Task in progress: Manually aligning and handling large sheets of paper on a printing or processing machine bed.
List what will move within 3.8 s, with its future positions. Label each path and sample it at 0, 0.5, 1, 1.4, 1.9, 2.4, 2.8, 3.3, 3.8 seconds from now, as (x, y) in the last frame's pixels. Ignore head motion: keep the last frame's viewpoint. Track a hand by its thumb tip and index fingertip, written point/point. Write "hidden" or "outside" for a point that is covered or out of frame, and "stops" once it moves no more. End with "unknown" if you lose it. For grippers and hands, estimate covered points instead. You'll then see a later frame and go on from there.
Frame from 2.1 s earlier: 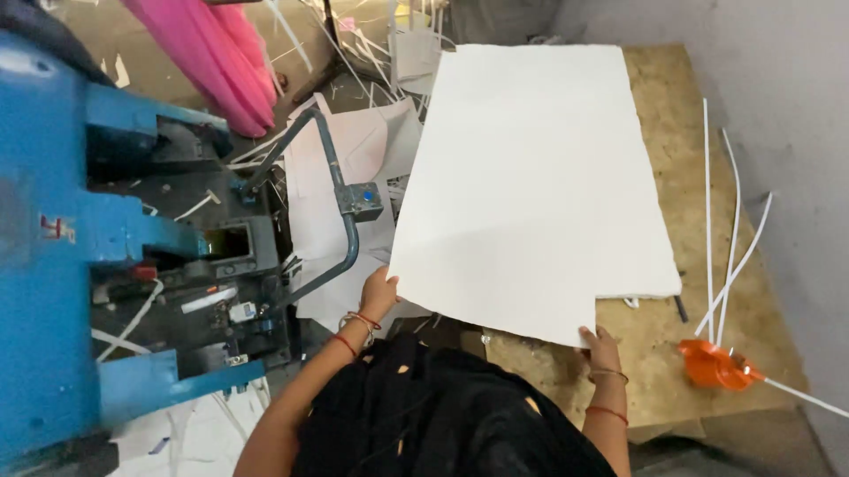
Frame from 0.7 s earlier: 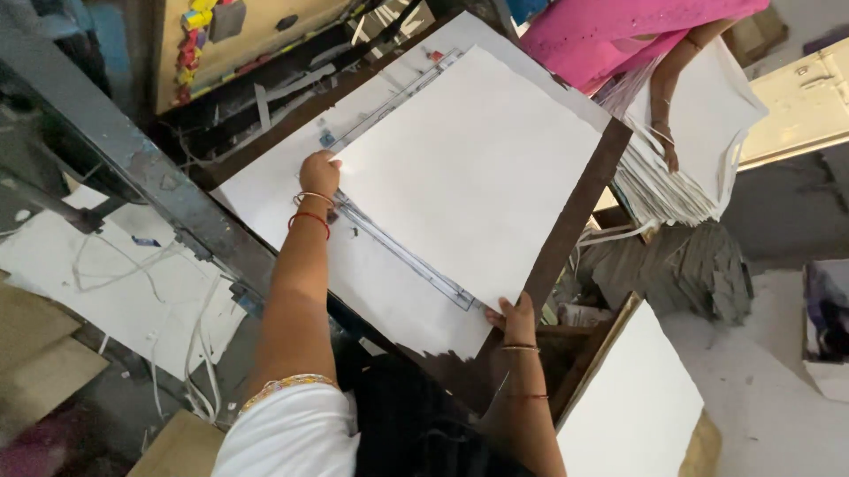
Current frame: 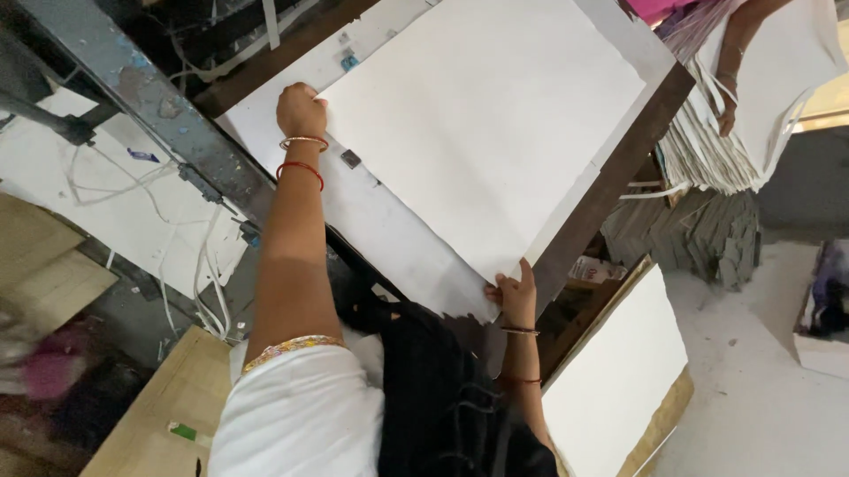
large white paper sheet: (488, 119) (433, 169) (433, 169) (433, 169) (433, 169) (433, 169) (433, 169) (433, 169) hidden
large white paper sheet: (621, 378) (621, 378) (621, 378) (633, 413) (640, 423) (644, 415) (641, 403) (633, 383) (715, 269)
right hand: (500, 274)/(520, 259) (568, 353)/(566, 345) (543, 376)/(561, 387) (545, 386)/(552, 389) (550, 389)/(550, 397) (542, 379)/(545, 393) (545, 378)/(540, 392) (538, 460)/(536, 463) (600, 391)/(602, 380)

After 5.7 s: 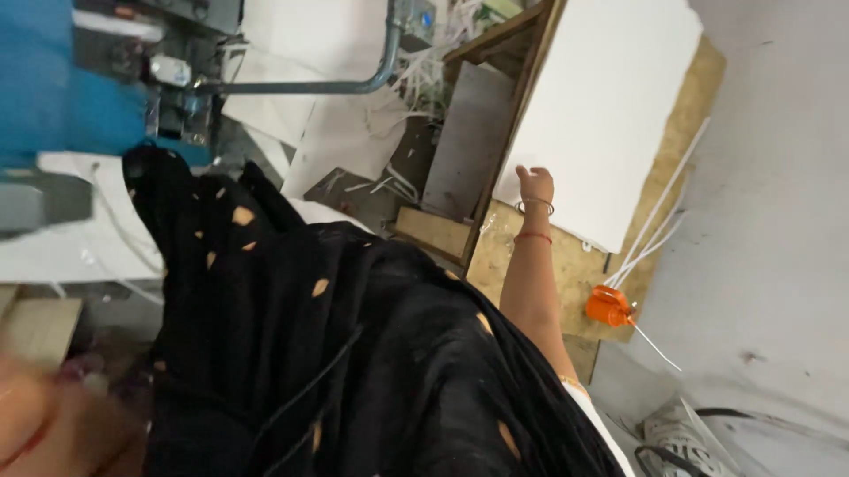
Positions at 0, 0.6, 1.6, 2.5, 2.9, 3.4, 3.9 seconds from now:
large white paper sheet: (604, 113) (603, 137) (602, 161) (601, 154) (602, 157) (607, 144) (600, 122)
right hand: (519, 166)/(533, 169) (511, 178)/(520, 174) (501, 178)/(513, 183) (503, 177)/(514, 183) (499, 177)/(513, 184) (505, 168)/(506, 186) (564, 241)/(571, 242)

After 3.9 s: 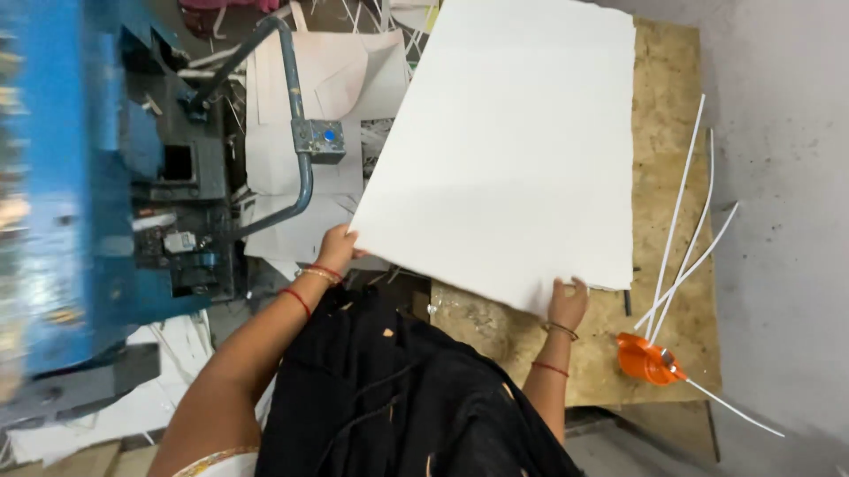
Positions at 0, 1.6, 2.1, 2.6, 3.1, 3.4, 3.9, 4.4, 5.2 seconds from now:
large white paper sheet: (511, 152) outside outside outside outside outside outside hidden hidden
large white paper sheet: hidden (470, 152) (470, 152) (470, 152) (470, 152) (470, 152) (470, 152) (494, 178) (507, 193)
right hand: (557, 279)/(569, 278) (246, 83)/(241, 61) (211, 172)/(222, 166) (182, 196)/(195, 176) (211, 221)/(225, 192) (362, 217)/(363, 208) (465, 219)/(477, 216) (441, 231)/(455, 223) (431, 232)/(446, 237)

